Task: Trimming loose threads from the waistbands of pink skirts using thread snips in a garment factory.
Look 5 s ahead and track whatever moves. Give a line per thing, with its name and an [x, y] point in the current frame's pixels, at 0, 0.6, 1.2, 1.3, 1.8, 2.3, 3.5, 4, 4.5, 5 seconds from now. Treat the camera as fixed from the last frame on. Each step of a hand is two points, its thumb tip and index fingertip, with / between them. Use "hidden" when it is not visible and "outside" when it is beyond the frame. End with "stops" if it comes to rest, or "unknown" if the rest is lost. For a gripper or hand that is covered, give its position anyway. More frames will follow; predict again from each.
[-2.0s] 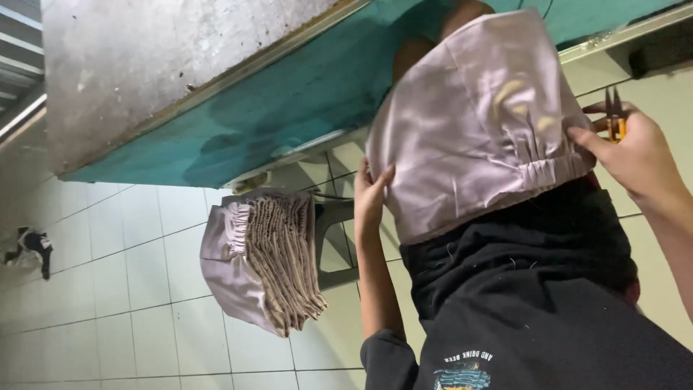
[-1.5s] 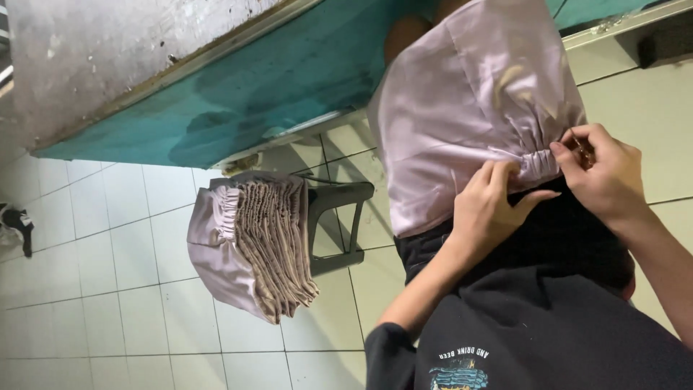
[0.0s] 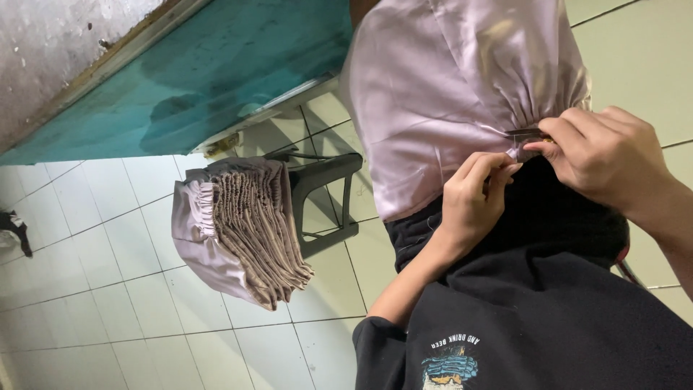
yellow-handled thread snips: [533, 134] [577, 137] [558, 156] [555, 164] [539, 173] [533, 168] [578, 144] [560, 78] [552, 73] [558, 82]
left hand: [511, 164]/[509, 165] [566, 239]/[589, 226] [507, 159]/[507, 156] [505, 158]/[505, 157] [507, 159]/[506, 156] [510, 161]/[508, 158] [386, 174]/[385, 172] [405, 133]/[414, 117] [488, 121]/[508, 111] [490, 127]/[490, 130]
right hand: [527, 137]/[550, 132] [542, 158]/[552, 121] [544, 175]/[564, 148] [545, 176]/[568, 161] [534, 179]/[554, 175] [532, 173]/[551, 176] [565, 118]/[570, 105] [541, 59]/[543, 51] [545, 66]/[536, 51] [534, 59]/[558, 50]

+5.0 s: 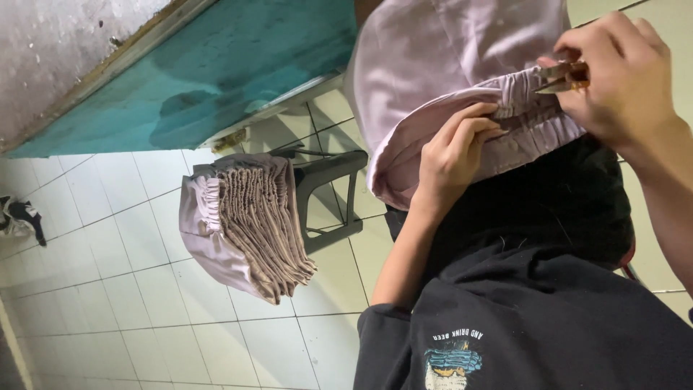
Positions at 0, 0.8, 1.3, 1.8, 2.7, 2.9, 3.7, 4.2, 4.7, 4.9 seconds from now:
yellow-handled thread snips: [565, 78] [507, 117] [507, 117] [545, 83] [561, 108] [555, 138] [530, 149] [560, 139] stops
left hand: [494, 123]/[493, 127] [482, 124]/[489, 129] [489, 124]/[490, 128] [332, 159]/[335, 157] [493, 135]/[495, 131] [495, 144]/[495, 144] [501, 149]/[497, 150] [488, 131]/[485, 128] [507, 131]/[503, 126] [496, 131]/[493, 134]
right hand: [541, 54]/[565, 45] [510, 114]/[536, 127] [513, 111]/[540, 127] [528, 88]/[554, 70] [543, 115]/[565, 94] [539, 154]/[561, 125] [522, 154]/[546, 149] [539, 148]/[562, 133] [538, 144]/[563, 133] [535, 146]/[562, 138]

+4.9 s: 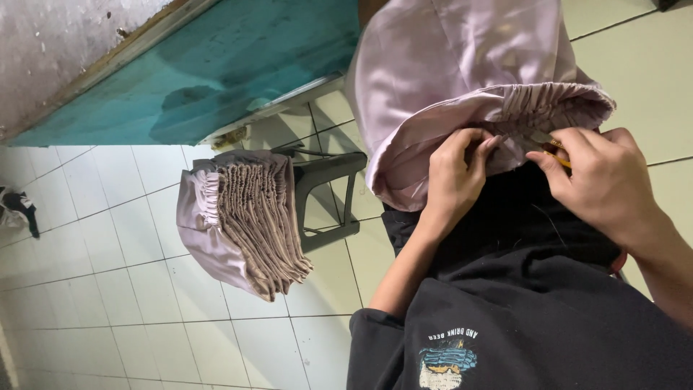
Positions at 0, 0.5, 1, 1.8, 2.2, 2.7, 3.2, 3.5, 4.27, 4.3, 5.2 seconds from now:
pink satin skirt: [468, 89] [468, 89] [470, 89] [458, 93] [454, 90] [455, 90] [468, 88] [469, 85] [457, 81] [457, 81] [460, 73]
yellow-handled thread snips: [551, 148] [527, 156] [561, 137] [572, 142] [568, 135] [614, 116] [639, 99] [652, 91] [603, 44] [601, 45] [525, 109]
left hand: [493, 139]/[490, 142] [498, 143]/[493, 142] [440, 162]/[414, 155] [402, 190]/[399, 186] [395, 185]/[392, 183] [402, 183]/[399, 179] [419, 209]/[394, 191] [380, 191]/[372, 184] [434, 106]/[433, 93] [436, 103]/[436, 93] [471, 78]/[471, 72]
right hand: [530, 155]/[556, 149] [518, 157]/[538, 154] [545, 146]/[566, 137] [535, 132]/[531, 125] [529, 141]/[528, 114] [567, 114]/[563, 114] [607, 141]/[603, 105] [623, 83]/[611, 79] [559, 50]/[598, 19] [561, 50]/[599, 21] [514, 121]/[534, 105]

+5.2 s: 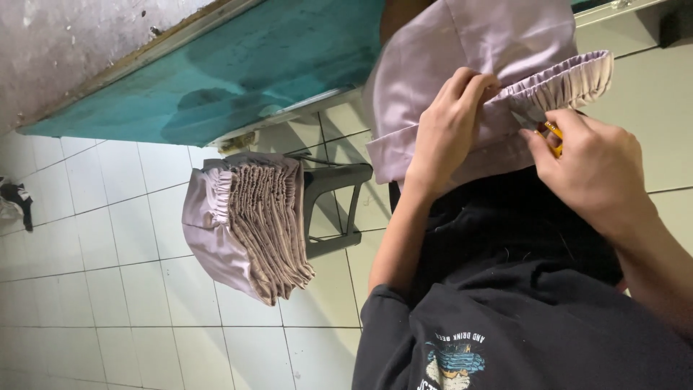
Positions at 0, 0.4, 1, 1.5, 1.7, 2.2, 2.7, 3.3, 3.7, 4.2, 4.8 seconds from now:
pink satin skirt: [482, 87] [480, 85] [481, 85] [480, 84] [481, 89] [474, 98] [475, 100] [479, 105] [477, 102] [474, 106] [474, 108]
yellow-handled thread snips: [539, 125] [535, 122] [522, 113] [518, 114] [569, 106] [579, 80] [619, 121] [589, 140] [585, 139] [561, 159] [500, 176]
left hand: [491, 91]/[492, 87] [485, 113]/[497, 96] [500, 101]/[497, 98] [494, 97]/[491, 99] [376, 102]/[382, 103] [417, 180]/[398, 152] [400, 179]/[393, 178] [477, 159]/[483, 151] [486, 159]/[483, 160] [479, 179]/[475, 182] [481, 185]/[478, 184]
right hand: [529, 135]/[548, 122] [528, 133]/[545, 121] [516, 125]/[537, 123] [508, 119]/[537, 127] [550, 104]/[578, 93] [550, 89]/[581, 61] [572, 116]/[592, 121] [548, 160]/[557, 131] [545, 155]/[554, 133] [546, 166]/[562, 142] [495, 185]/[515, 175]

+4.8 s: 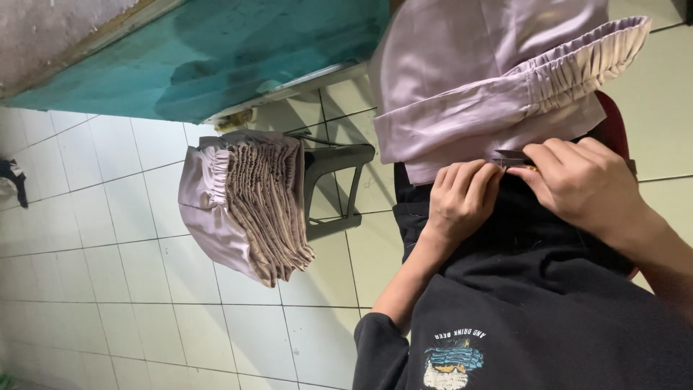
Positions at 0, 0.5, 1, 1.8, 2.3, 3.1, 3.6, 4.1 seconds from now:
yellow-handled thread snips: [518, 159] [561, 147] [579, 128] [530, 160] [525, 163] [554, 142] [566, 140] [525, 164]
left hand: [499, 169]/[495, 168] [395, 165]/[381, 156] [504, 148]/[499, 145] [502, 160]/[496, 161] [491, 161]/[486, 162] [456, 157]/[476, 139] [491, 147]/[499, 146] [489, 161]/[488, 160]
right hand: [512, 168]/[534, 159] [539, 161]/[566, 145] [566, 139]/[589, 124] [530, 168]/[553, 158] [526, 172]/[548, 162] [542, 141]/[570, 143] [552, 141]/[579, 136] [526, 170]/[552, 171]

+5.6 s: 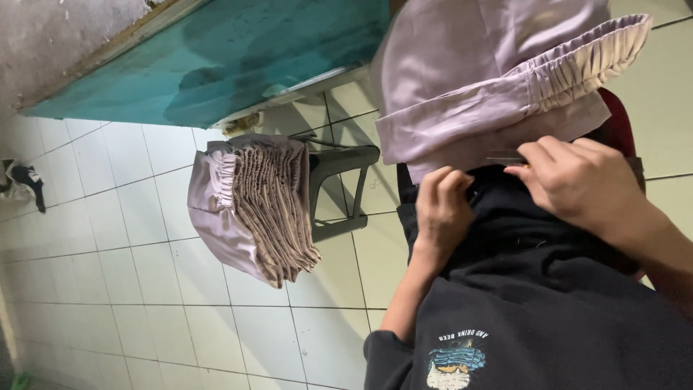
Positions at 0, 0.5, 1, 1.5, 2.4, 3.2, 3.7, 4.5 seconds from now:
yellow-handled thread snips: [511, 160] [574, 130] [575, 125] [586, 122] [651, 111] [631, 78] [609, 102] hidden
left hand: [461, 178]/[463, 174] [493, 156]/[499, 145] [510, 144]/[504, 145] [430, 173]/[438, 171] [398, 159]/[399, 158] [492, 130]/[484, 110] [475, 118]/[473, 118] [463, 120]/[468, 116]
right hand: [511, 166]/[534, 162] [558, 131]/[584, 121] [559, 134]/[587, 116] [559, 133]/[589, 119] [615, 104]/[610, 90] [595, 68]/[605, 64] [573, 104]/[619, 69] [502, 130]/[517, 117]

